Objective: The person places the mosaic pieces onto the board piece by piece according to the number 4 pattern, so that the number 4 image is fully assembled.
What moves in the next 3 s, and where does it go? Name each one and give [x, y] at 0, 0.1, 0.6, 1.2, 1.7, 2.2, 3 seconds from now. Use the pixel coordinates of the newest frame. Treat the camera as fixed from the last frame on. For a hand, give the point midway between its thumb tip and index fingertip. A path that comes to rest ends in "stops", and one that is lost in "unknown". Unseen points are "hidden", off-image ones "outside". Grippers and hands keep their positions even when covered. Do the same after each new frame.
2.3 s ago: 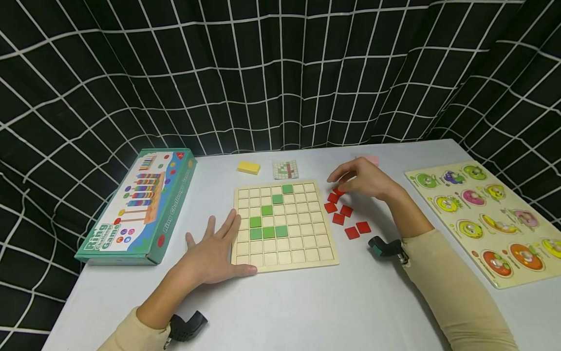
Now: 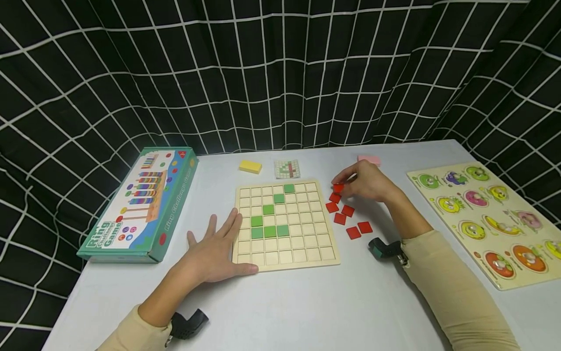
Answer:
red square mosaic tile: [338, 188] [337, 188] [323, 191] [308, 193] [297, 195] [292, 197] [290, 197]
right hand: [344, 188] [341, 188] [327, 192] [313, 194] [303, 197] [298, 198] [297, 197]

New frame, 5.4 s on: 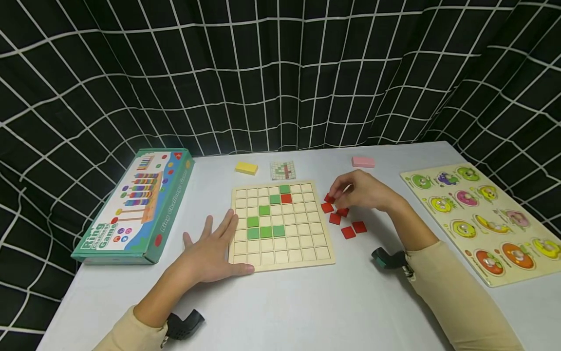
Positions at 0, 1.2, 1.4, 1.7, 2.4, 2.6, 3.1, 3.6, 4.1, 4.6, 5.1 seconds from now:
red square mosaic tile: [343, 212] [341, 210] [341, 209] [341, 209] [341, 204] [340, 204] [331, 197] [316, 196] [304, 198] [293, 202] [288, 206]
right hand: [339, 201] [346, 212] [346, 212] [347, 210] [348, 205] [347, 203] [339, 198] [325, 197] [310, 201] [299, 205] [295, 207]

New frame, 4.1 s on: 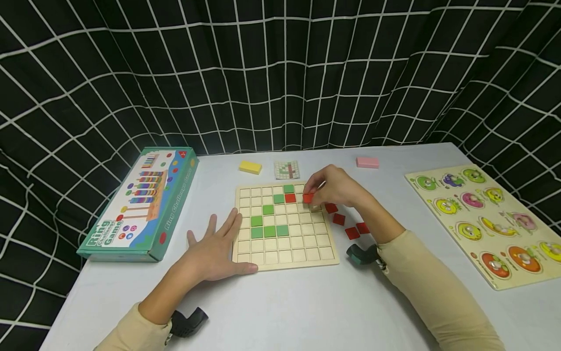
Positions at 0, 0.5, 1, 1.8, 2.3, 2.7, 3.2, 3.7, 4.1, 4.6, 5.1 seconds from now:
red square mosaic tile: [309, 198] [298, 202] [292, 206] stops
right hand: [314, 201] [304, 205] [299, 207] [298, 208] [298, 208] [303, 202] [314, 195] [327, 191] [334, 191] [340, 197] [342, 200]

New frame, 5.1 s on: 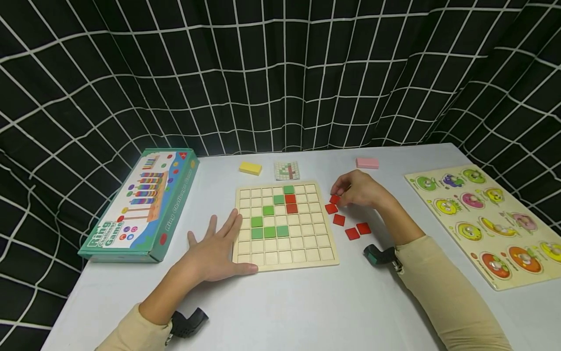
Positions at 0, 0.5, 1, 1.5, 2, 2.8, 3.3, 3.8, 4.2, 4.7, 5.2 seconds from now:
red square mosaic tile: [335, 199] [337, 199] [335, 196] [330, 196] [322, 199] [305, 208] [297, 215] [293, 218] stops
right hand: [342, 200] [343, 200] [343, 197] [339, 197] [329, 200] [312, 211] [303, 217] [301, 220] [300, 220] [301, 217] [312, 206]

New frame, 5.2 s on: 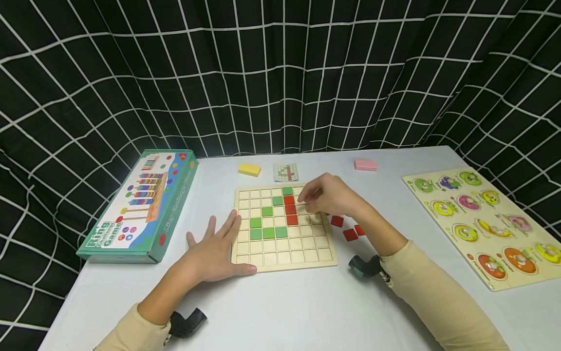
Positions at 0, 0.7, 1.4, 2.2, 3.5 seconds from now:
right hand: [310, 206] [331, 201] [336, 208] [336, 209] [330, 208]

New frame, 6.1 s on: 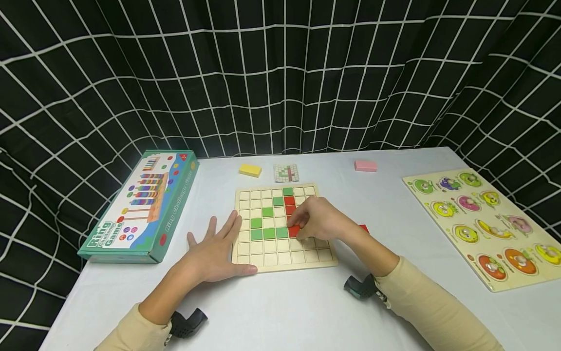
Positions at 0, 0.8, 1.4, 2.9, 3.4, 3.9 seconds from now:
right hand: [301, 234] [305, 218] [332, 207] [344, 221] stops

